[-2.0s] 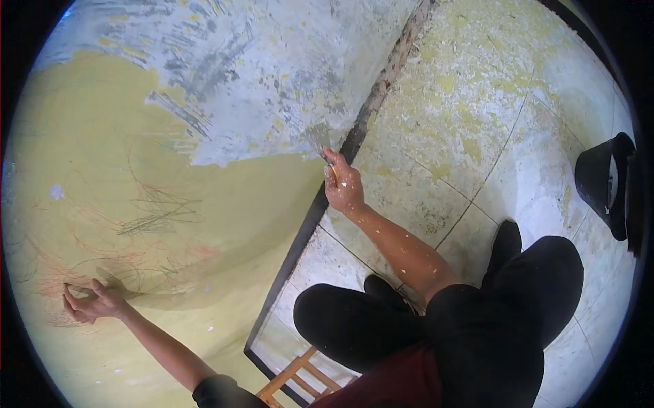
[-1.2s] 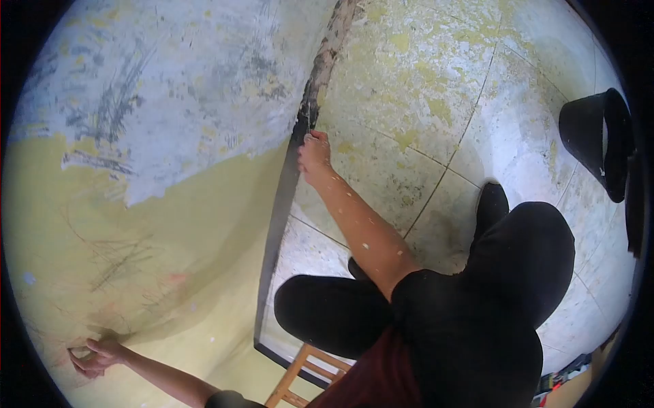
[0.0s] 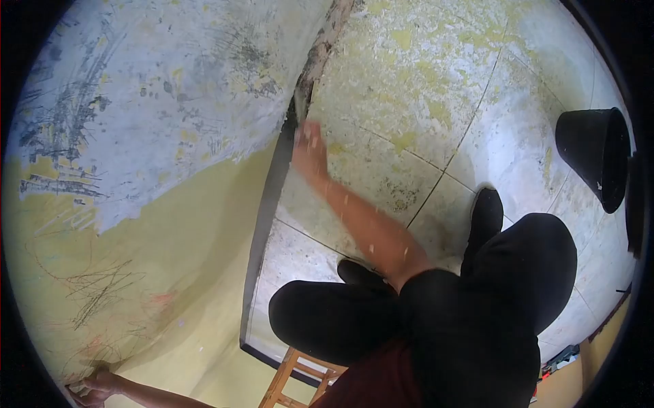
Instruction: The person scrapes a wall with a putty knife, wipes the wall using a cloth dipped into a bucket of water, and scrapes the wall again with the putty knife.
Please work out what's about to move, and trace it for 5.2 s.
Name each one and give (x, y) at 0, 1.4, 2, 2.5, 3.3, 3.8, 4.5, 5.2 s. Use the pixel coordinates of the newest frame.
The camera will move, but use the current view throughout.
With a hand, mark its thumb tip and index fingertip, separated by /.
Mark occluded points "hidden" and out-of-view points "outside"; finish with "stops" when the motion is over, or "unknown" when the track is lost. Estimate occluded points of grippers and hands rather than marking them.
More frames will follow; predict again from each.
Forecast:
putty knife with yellow handle: (301, 117) (313, 93) (314, 88) (314, 83) (303, 139) (296, 161) (297, 137) (304, 140)
right hand: (301, 130)/(306, 122) (309, 100)/(312, 91) (317, 96)/(319, 92) (310, 97)/(312, 94) (306, 154)/(308, 144) (303, 170)/(303, 161) (301, 150)/(302, 139) (305, 157)/(307, 146)

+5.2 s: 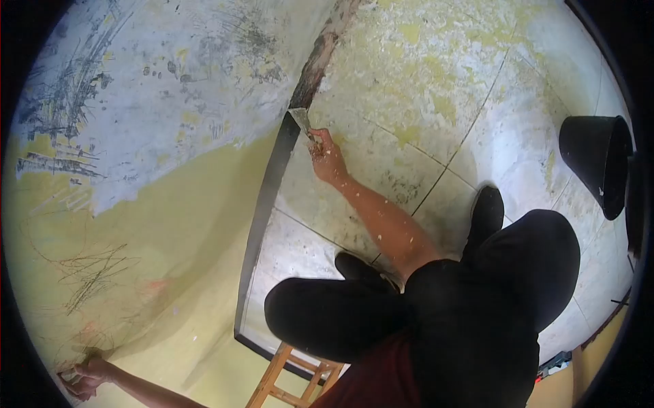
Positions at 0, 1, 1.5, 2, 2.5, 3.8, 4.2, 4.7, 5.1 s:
putty knife with yellow handle: (307, 129) (310, 115) (316, 100) (315, 108) (312, 118) (307, 96) (307, 120) (337, 125) (329, 123)
right hand: (307, 146)/(309, 135) (313, 131)/(315, 122) (312, 125)/(316, 114) (319, 118)/(322, 107) (317, 123)/(321, 113) (301, 125)/(306, 112) (307, 134)/(309, 126) (336, 136)/(344, 127) (326, 144)/(333, 126)

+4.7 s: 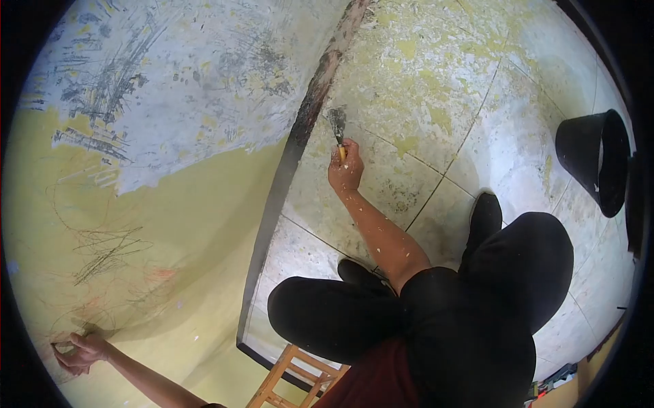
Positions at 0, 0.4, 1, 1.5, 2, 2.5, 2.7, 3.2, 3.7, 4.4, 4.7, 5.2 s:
putty knife with yellow handle: (339, 136) (331, 133) (303, 123) (319, 112) (305, 144) (317, 136) (318, 126) (317, 114) (308, 114) (304, 114) (302, 102) (304, 97)
right hand: (338, 146)/(346, 137) (329, 153)/(335, 136) (302, 147)/(306, 135) (309, 137)/(313, 125) (309, 156)/(309, 141) (319, 149)/(320, 136) (317, 146)/(320, 133) (316, 132)/(320, 120) (308, 129)/(312, 115) (299, 128)/(306, 113) (293, 116)/(301, 101) (299, 109)/(297, 106)

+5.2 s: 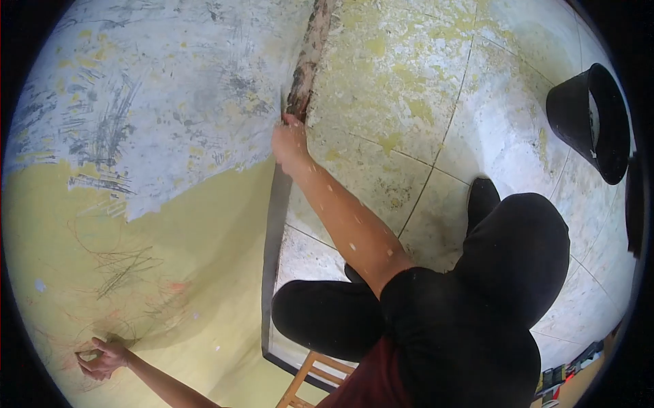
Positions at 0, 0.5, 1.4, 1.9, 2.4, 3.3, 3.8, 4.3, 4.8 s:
putty knife with yellow handle: (283, 112) (282, 113) (286, 133) (291, 162) (293, 172) (290, 148) (289, 158) (300, 138) (297, 164)
right hand: (279, 125)/(279, 122) (277, 118)/(277, 114) (281, 142)/(282, 141) (293, 175)/(296, 157) (296, 185)/(296, 171) (290, 171)/(293, 162) (290, 169)/(293, 158) (300, 187)/(298, 175) (299, 174)/(300, 165)

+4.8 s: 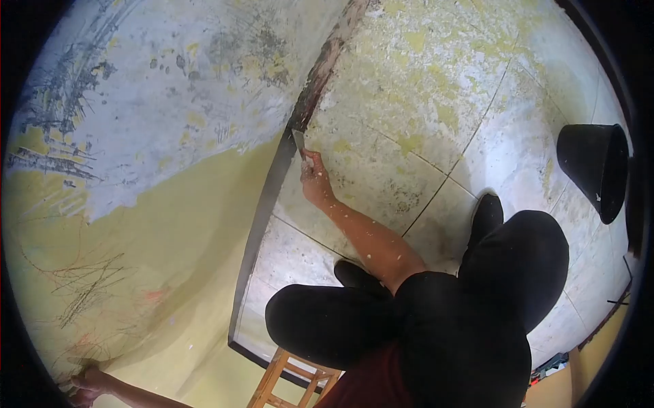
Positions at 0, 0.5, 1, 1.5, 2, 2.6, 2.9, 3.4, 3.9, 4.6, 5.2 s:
putty knife with yellow handle: (301, 151) (303, 145) (319, 99) (315, 108) (346, 42) (360, 3) (346, 27) (344, 49) outside (626, 159) (591, 157)
right hand: (303, 163)/(304, 152) (305, 156)/(308, 145) (314, 126)/(317, 112) (319, 118)/(322, 103) (337, 73)/(334, 58) (361, 15)/(363, 10) (354, 28)/(354, 26) (348, 54)/(348, 42) outside (626, 176)/(628, 168) (589, 158)/(590, 165)

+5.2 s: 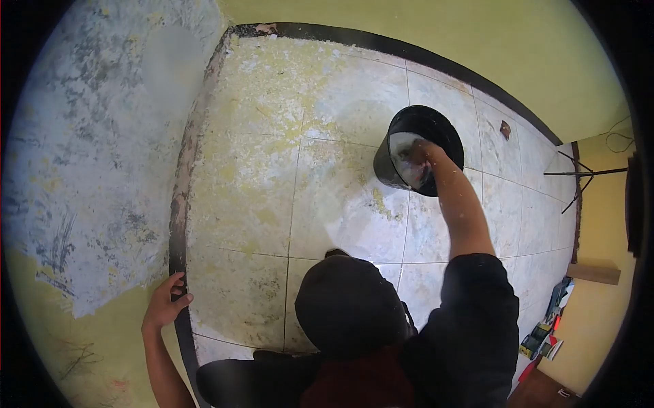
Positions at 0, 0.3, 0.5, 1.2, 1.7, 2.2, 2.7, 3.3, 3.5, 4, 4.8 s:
putty knife with yellow handle: (411, 155) (419, 152) (414, 167) (415, 156) (415, 149) (326, 136) (167, 299) (179, 303) (183, 296) stops
left hand: (191, 300)/(181, 275) (184, 285)/(174, 264) (187, 284)/(178, 262) (175, 339)/(166, 322) (195, 361)/(183, 350) (188, 356)/(181, 345) unknown
right hand: (408, 158)/(414, 161) (421, 141)/(425, 136) (419, 164)/(420, 158) (416, 172)/(416, 169) (413, 164)/(416, 159) (340, 152)/(333, 130) (161, 298)/(176, 304) (175, 293)/(179, 307) (180, 294)/(186, 308) (172, 286)/(179, 298) (173, 290)/(182, 305)

